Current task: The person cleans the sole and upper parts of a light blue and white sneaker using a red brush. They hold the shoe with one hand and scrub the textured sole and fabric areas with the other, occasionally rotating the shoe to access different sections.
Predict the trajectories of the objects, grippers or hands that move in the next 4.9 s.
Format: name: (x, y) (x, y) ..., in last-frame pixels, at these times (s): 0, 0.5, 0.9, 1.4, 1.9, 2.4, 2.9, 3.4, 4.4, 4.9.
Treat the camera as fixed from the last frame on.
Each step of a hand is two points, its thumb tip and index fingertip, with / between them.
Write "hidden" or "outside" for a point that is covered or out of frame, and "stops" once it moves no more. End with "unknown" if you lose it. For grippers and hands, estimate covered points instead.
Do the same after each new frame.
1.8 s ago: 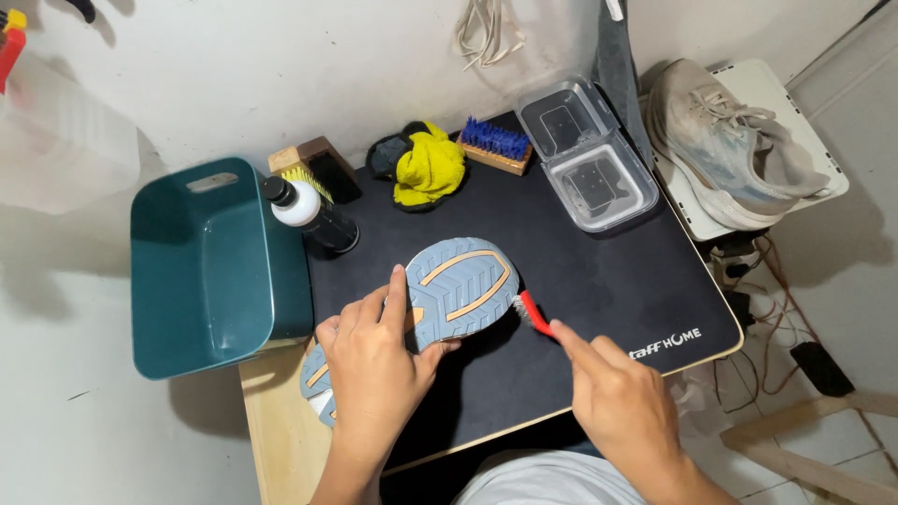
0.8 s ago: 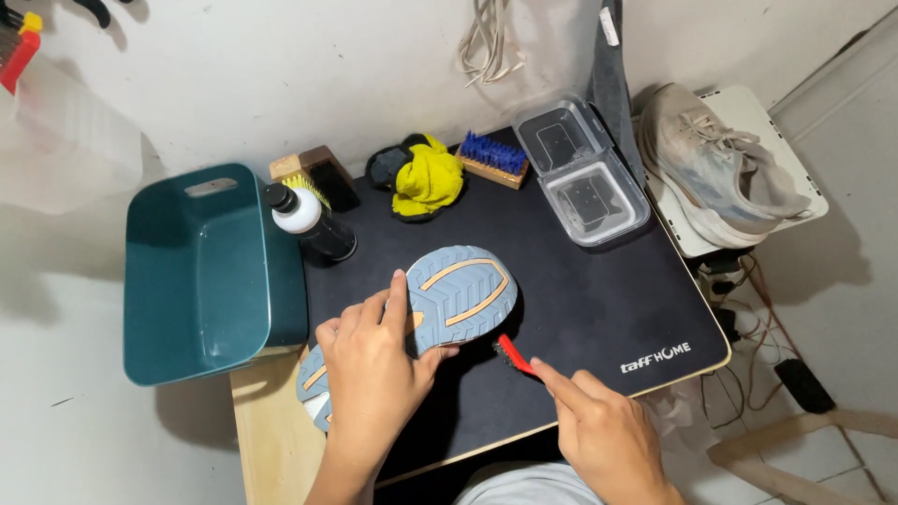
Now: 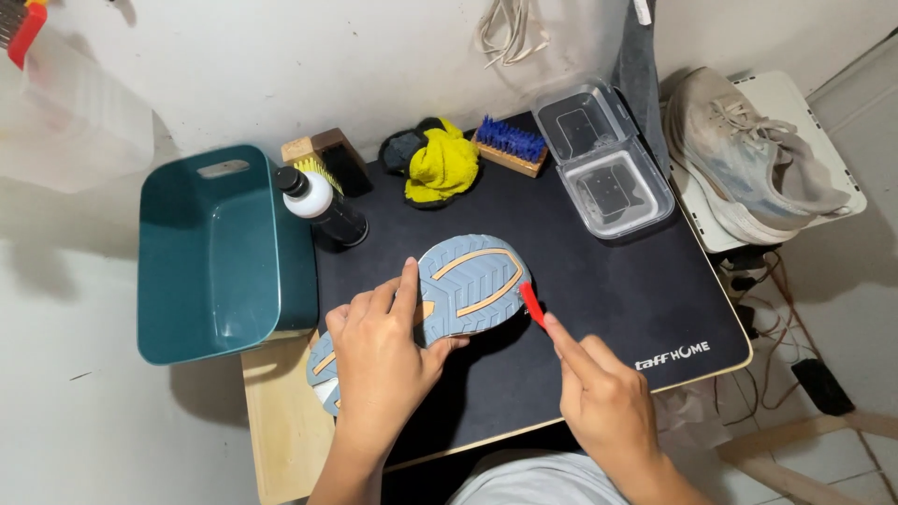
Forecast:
red long-handled brush: (543, 323) (562, 333) (562, 330) (565, 295) (548, 286) (547, 313) (554, 338) (556, 332) (509, 334) (502, 350)
right hand: (569, 355)/(549, 319) (591, 358)/(566, 326) (591, 356)/(566, 324) (590, 318)/(568, 287) (573, 314)/(552, 281) (572, 348)/(550, 308) (581, 368)/(555, 333) (588, 360)/(561, 326) (560, 373)/(509, 331) (556, 401)/(504, 343)

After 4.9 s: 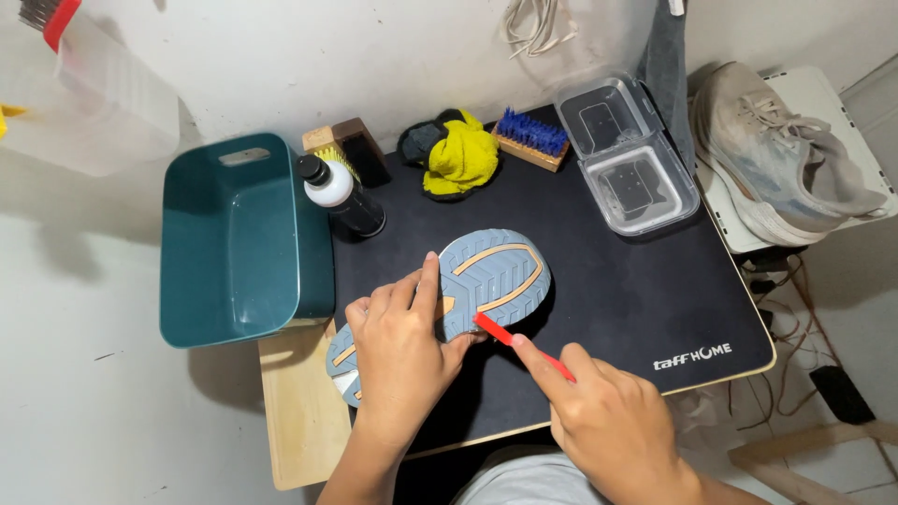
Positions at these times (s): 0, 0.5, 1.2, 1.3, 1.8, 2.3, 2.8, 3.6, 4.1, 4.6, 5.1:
light blue and white sneaker: (446, 304) (448, 309) (533, 335) (528, 357) (501, 394) (502, 376) (471, 344) (488, 294) (503, 306) (497, 309) (491, 312)
red long-handled brush: (518, 344) (624, 317) (673, 323) (676, 332) (669, 330) (663, 311) (669, 206) (674, 207) (678, 212) (670, 230) (676, 216)
left hand: (478, 336)/(430, 258) (482, 342)/(434, 263) (556, 390)/(463, 338) (564, 441)/(477, 328) (559, 485)/(514, 376) (578, 462)/(539, 284) (506, 374)/(488, 327) (580, 334)/(546, 251) (595, 369)/(578, 285) (546, 318)/(553, 304) (569, 330)/(593, 338)
right hand: (571, 396)/(521, 337) (642, 337)/(637, 296) (630, 378)/(600, 304) (641, 400)/(593, 325) (630, 368)/(596, 319) (631, 355)/(593, 282) (689, 219)/(673, 209) (695, 227)/(682, 210) (693, 229)/(686, 209) (687, 249)/(679, 230) (692, 243)/(681, 216)

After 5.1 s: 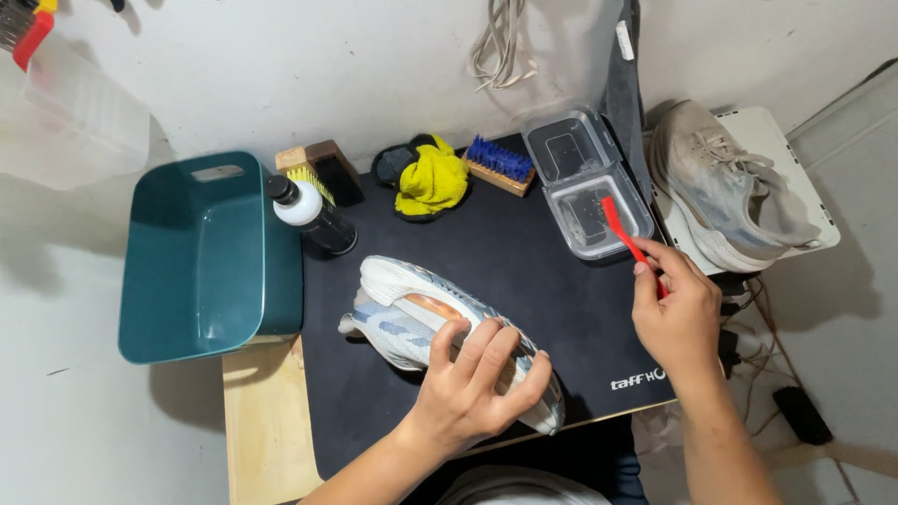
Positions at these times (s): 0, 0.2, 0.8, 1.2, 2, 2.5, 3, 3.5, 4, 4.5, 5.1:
light blue and white sneaker: (446, 334) (450, 331) (456, 336) (454, 334) (469, 342) (466, 366) (475, 375) (477, 375) (474, 349) (463, 346) (449, 345)
red long-handled brush: (630, 243) (634, 240) (639, 228) (633, 231) (648, 227) (664, 245) (649, 259) (643, 245) (598, 310) (582, 319) (582, 319)
left hand: (519, 352)/(541, 359) (511, 331)/(531, 338) (500, 333)/(517, 303) (499, 359)/(480, 279) (493, 314)/(491, 276) (514, 323)/(518, 314) (540, 327)/(538, 332) (540, 330)/(528, 336) (514, 308)/(497, 290) (502, 301)/(482, 285) (498, 301)/(479, 275)
right hand: (645, 268)/(634, 242) (650, 263)/(642, 238) (653, 248)/(645, 227) (648, 245)/(640, 229) (658, 243)/(649, 217) (677, 252)/(634, 258) (611, 252)/(631, 284) (606, 245)/(634, 272) (577, 311)/(573, 295) (592, 332)/(587, 325) (551, 319)/(551, 311)

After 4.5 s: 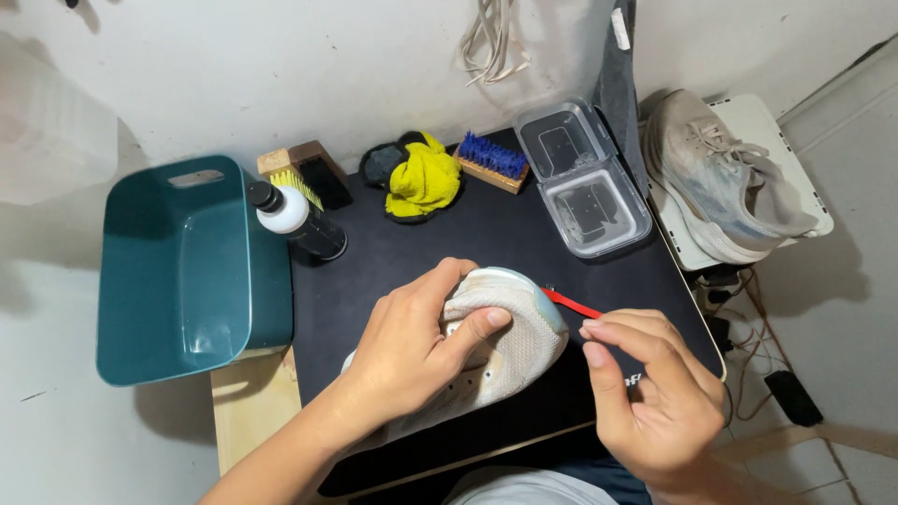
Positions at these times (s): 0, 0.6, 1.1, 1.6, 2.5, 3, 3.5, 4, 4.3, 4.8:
light blue and white sneaker: (463, 358) (448, 356) (446, 354) (439, 354) (424, 349) (417, 346) (417, 341) (408, 318) stops
left hand: (502, 309)/(479, 292) (497, 309)/(476, 281) (496, 308)/(472, 279) (485, 307)/(463, 274) (462, 301)/(438, 263) (452, 295)/(431, 255) (441, 292)/(430, 256) (416, 283)/(427, 264) (407, 287)/(426, 260) (415, 289)/(432, 262)
right hand: (597, 339)/(592, 331) (556, 329)/(555, 320) (554, 323)/(561, 317) (549, 320)/(555, 314) (516, 299)/(514, 294) (515, 289)/(521, 287) (352, 124)/(363, 118) (279, 155)/(282, 142) (258, 173)/(283, 152) (255, 173)/(283, 152)

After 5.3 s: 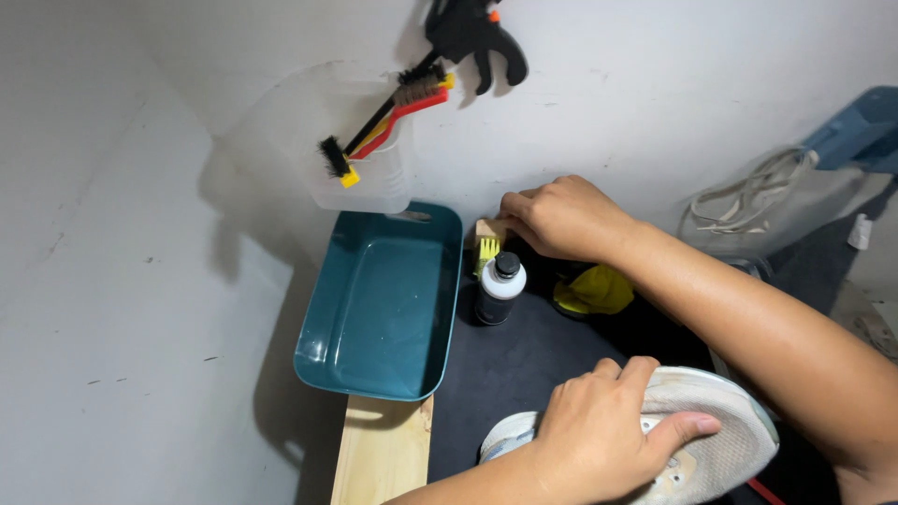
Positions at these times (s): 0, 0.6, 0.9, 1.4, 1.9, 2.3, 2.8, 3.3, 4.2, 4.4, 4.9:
light blue and white sneaker: (645, 442) (680, 499) outside outside outside outside (705, 492) (691, 479) (700, 478) (704, 483) (688, 477)
red long-handled brush: (761, 488) (761, 488) (769, 484) (769, 490) outside outside outside outside outside (844, 500) (837, 498)
left hand: (708, 421)/(647, 382) (741, 464)/(701, 429) outside/(746, 473) outside/(775, 498) outside/(762, 489) (740, 504)/(750, 474) (745, 493)/(739, 450) (721, 480)/(729, 438) (732, 472)/(726, 429) (738, 478)/(732, 433) (728, 470)/(712, 423)
right hand: (508, 222)/(520, 217) (870, 351)/(859, 372) outside/(813, 495) outside/(786, 503) outside outside outside outside outside outside (894, 472)/outside

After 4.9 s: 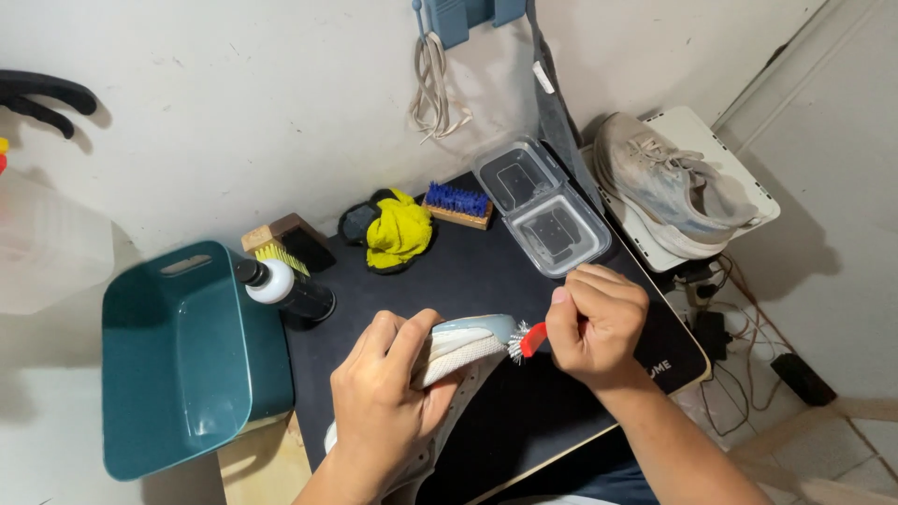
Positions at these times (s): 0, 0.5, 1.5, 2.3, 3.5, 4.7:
light blue and white sneaker: (428, 379) (428, 380) (429, 383) (438, 402) (439, 406) (436, 391)
red long-handled brush: (557, 325) (560, 314) (563, 309) (569, 306) (570, 336) (567, 308)
left hand: (464, 353)/(435, 321) (459, 356)/(438, 324) (470, 362)/(449, 330) (482, 394)/(467, 345) (481, 389)/(469, 349) (466, 374)/(455, 335)
right hand: (566, 285)/(590, 329) (564, 276)/(587, 319) (560, 275)/(594, 317) (549, 280)/(594, 307) (548, 304)/(594, 332) (550, 277)/(590, 308)

